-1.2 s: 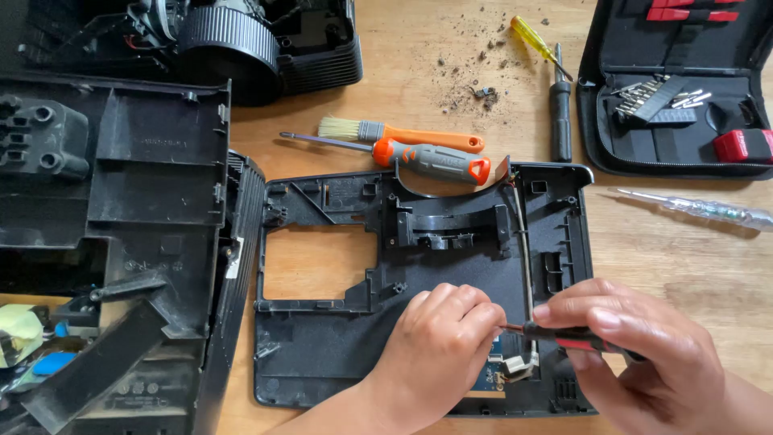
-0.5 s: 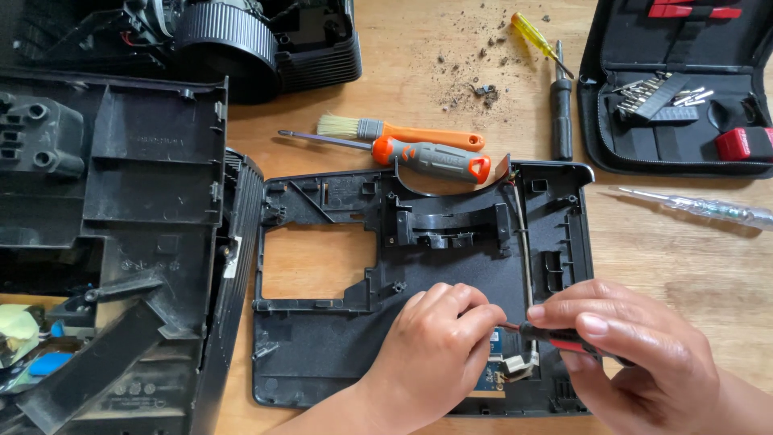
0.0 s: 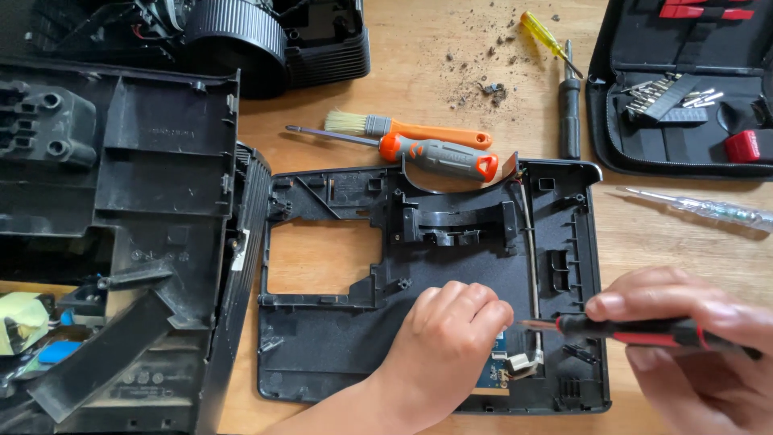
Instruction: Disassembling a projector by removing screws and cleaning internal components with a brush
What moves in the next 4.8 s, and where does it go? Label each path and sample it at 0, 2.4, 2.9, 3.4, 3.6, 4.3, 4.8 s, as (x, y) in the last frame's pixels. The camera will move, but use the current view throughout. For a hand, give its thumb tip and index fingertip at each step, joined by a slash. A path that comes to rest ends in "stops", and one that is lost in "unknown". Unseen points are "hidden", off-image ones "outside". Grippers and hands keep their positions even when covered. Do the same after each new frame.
red and black screwdriver: (640, 332) (574, 405) (554, 418) (547, 424) (549, 421) (560, 411) (521, 407)
right hand: (639, 345)/(680, 303) (593, 430)/(612, 389) (567, 434)/(571, 418) outside/(563, 423) outside/(542, 395) (554, 432)/(547, 412) outside

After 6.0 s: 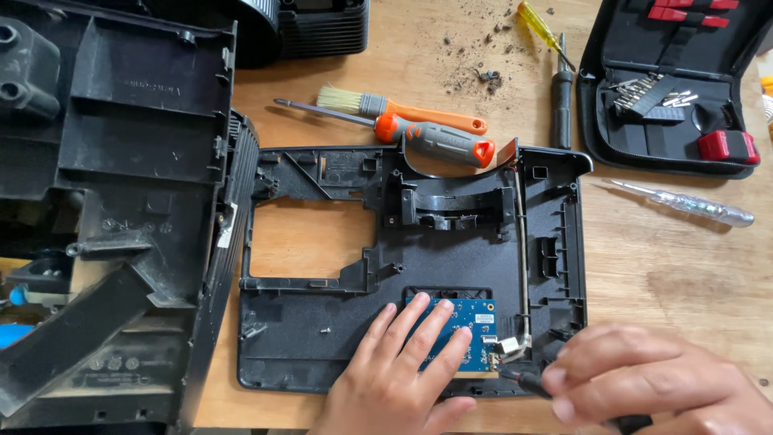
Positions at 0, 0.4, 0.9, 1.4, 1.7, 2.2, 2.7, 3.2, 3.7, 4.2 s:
red and black screwdriver: (553, 391) (570, 395) (563, 394) (563, 400) (561, 400) (570, 390) (596, 385) (646, 360) (644, 346) (638, 333)
left hand: (480, 401)/(467, 333) (486, 423)/(470, 339) (492, 376)/(483, 368) (493, 378)/(487, 366) (493, 375)/(490, 361) (493, 374)/(491, 363) (492, 375)/(491, 360) (507, 380)/(510, 375) (515, 386)/(529, 357) (510, 382)/(492, 389)
right hand: outside outside/(622, 397) (602, 433)/(601, 418) outside/(594, 419) outside/(599, 417) (624, 427)/(607, 404) outside/(633, 412) (689, 377)/(695, 361) (683, 349)/(699, 338) (677, 337)/(690, 319)

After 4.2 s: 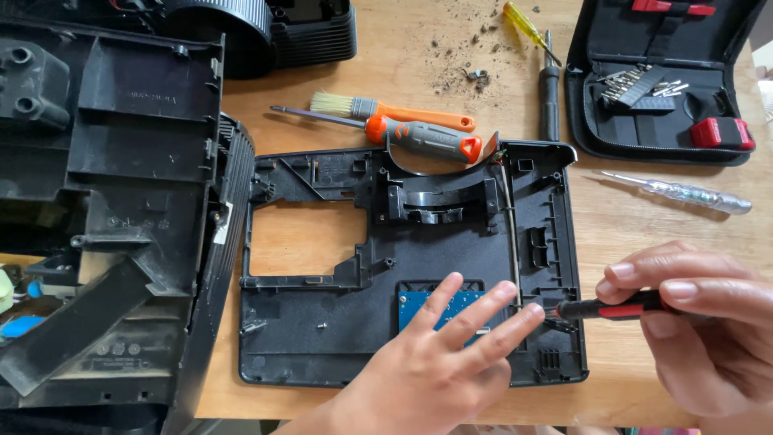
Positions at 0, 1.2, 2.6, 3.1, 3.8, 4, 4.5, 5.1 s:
red and black screwdriver: (623, 308) (623, 293) (614, 274) (619, 273) (615, 277) (615, 277) (642, 311) (557, 396)
left hand: (504, 364)/(488, 373) (516, 367)/(539, 341) (524, 363)/(563, 330) (508, 349)/(497, 350) (531, 376)/(576, 337) (517, 376)/(572, 336) (479, 358)/(484, 336) (422, 335)/(449, 325)
right hand: (663, 311)/(671, 291) (662, 298)/(669, 272) (649, 279)/(654, 247) (654, 276)/(661, 245) (646, 282)/(656, 253) (645, 280)/(652, 252) (688, 309)/(666, 260) (621, 412)/(560, 375)

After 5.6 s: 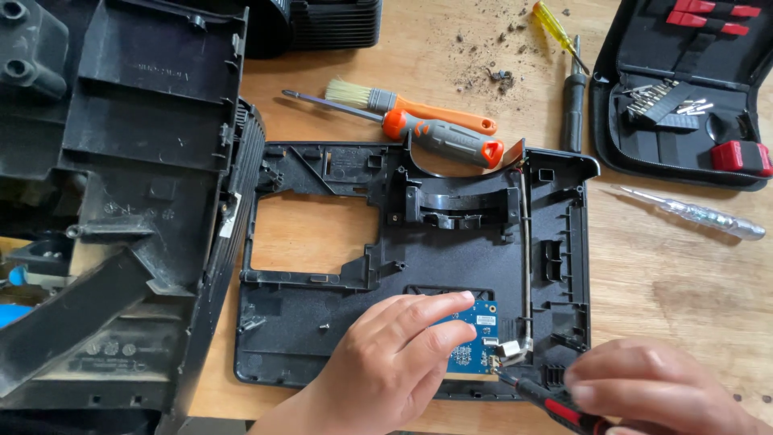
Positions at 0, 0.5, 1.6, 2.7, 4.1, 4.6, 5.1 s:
red and black screwdriver: (560, 408) (565, 395) (627, 372) (667, 321) (644, 331) (635, 324) (620, 324)
left hand: (446, 341)/(471, 332) (456, 348)/(475, 335) (505, 371)/(494, 381) (513, 379)/(505, 376) (486, 377)/(494, 356) (498, 349)/(506, 329) (498, 354)/(505, 326)
right hand: (620, 432)/(577, 390) (609, 420)/(564, 385) (648, 381)/(640, 342) (698, 320)/(760, 307) (670, 343)/(735, 313) (657, 336)/(714, 307) (638, 336)/(690, 310)

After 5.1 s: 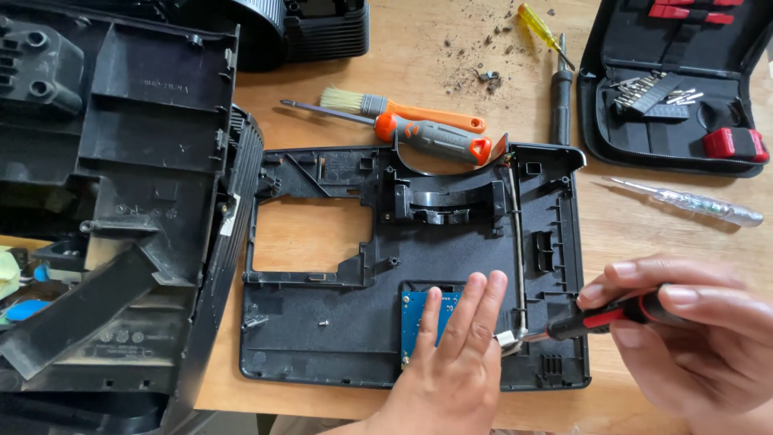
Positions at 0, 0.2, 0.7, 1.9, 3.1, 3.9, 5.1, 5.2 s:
red and black screwdriver: (606, 317) (589, 346) (560, 392) (558, 386) (556, 366) (558, 346) (668, 341) (666, 338)
left hand: (492, 351)/(500, 324) (487, 366)/(476, 346) (479, 379)/(477, 323) (484, 367)/(483, 310) (481, 366)/(480, 307) (483, 369)/(484, 309) (520, 353)/(557, 331) (516, 349)/(553, 329)
right hand: (626, 329)/(671, 300) (609, 360)/(650, 332) (606, 414)/(554, 372) (613, 415)/(566, 367) (618, 395)/(589, 369) (585, 372)/(583, 350) (745, 333)/(708, 291) (743, 329)/(707, 289)

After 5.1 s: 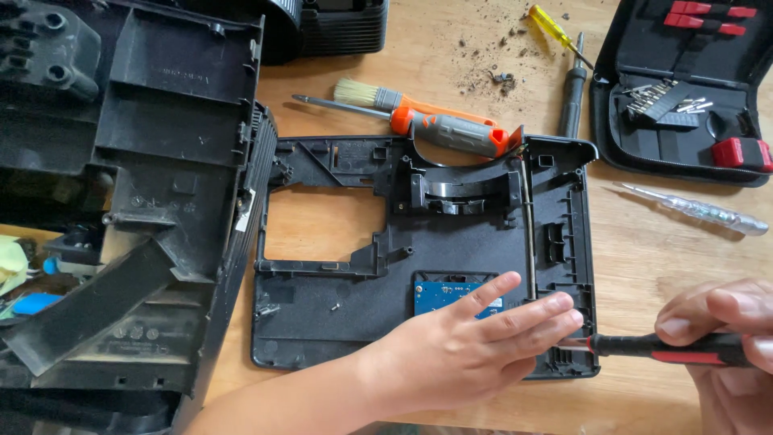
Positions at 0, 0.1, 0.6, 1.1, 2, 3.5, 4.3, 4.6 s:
red and black screwdriver: (681, 350) (679, 347) (674, 337) (681, 347) (574, 375) (576, 374) (575, 366) (574, 357)
left hand: (532, 359)/(571, 338) (529, 355)/(566, 335) (531, 348)/(518, 355) (539, 360)/(592, 341) (478, 355)/(501, 328) stops
right hand: (760, 344)/(723, 302) (757, 340)/(722, 300) (729, 343)/(717, 283) (769, 336)/(729, 287) (613, 421)/(609, 392) (602, 421)/(610, 389) (581, 384)/(606, 354) (575, 422)/(620, 359)

